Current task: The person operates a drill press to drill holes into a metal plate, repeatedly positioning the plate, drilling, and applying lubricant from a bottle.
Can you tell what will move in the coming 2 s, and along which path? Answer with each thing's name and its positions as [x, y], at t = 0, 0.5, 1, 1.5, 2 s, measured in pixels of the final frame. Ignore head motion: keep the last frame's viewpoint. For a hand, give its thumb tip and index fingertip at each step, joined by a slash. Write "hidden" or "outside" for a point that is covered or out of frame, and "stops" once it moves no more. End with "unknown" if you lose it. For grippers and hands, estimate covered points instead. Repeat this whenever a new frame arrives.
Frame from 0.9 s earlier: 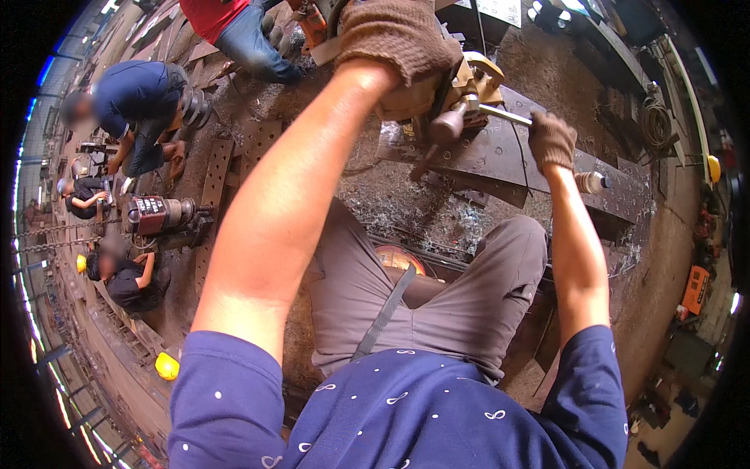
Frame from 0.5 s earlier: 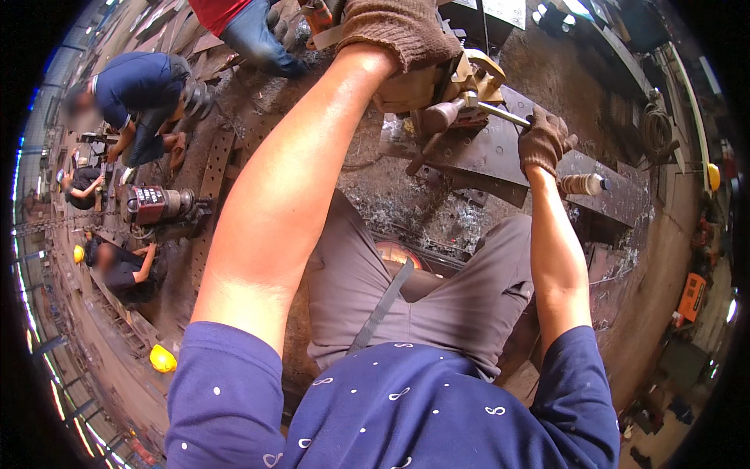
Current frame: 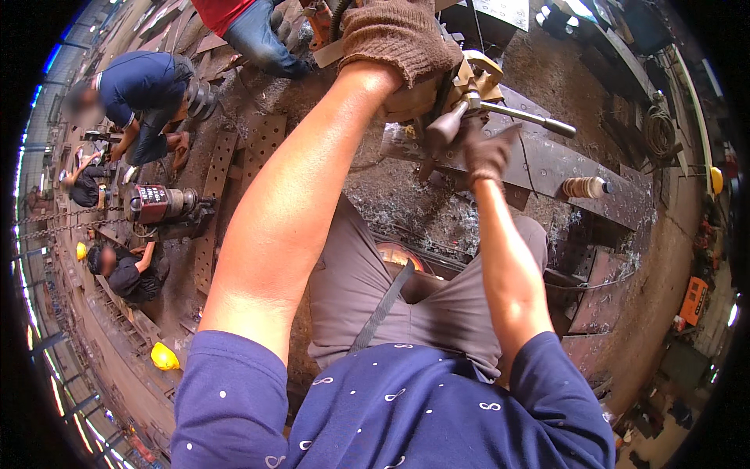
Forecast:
left hand: [439, 27]/outside [451, 39]/outside [451, 44]/[415, 8] [446, 39]/outside [443, 42]/[410, 2]
right hand: [475, 124]/[512, 118] [532, 128]/[526, 117] [537, 131]/[530, 118] [529, 121]/[534, 108] [530, 108]/[571, 137]

